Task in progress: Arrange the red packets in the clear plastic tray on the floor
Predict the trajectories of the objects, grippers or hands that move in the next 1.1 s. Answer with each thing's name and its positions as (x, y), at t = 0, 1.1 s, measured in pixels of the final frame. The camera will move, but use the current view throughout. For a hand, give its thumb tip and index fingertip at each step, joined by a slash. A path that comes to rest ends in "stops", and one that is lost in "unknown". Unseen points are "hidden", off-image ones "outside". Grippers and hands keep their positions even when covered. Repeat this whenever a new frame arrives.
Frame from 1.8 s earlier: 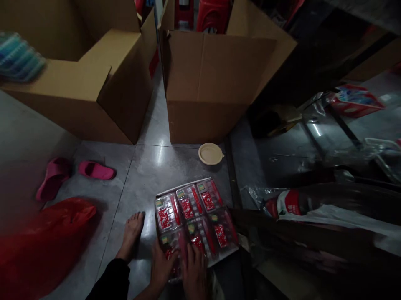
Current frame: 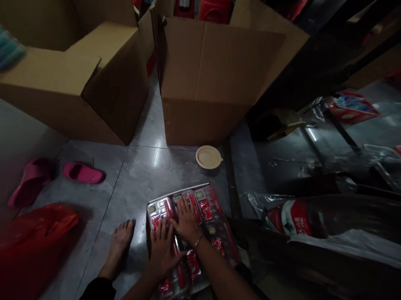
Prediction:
right hand: (170, 219)/(176, 200) (198, 220)/(202, 207)

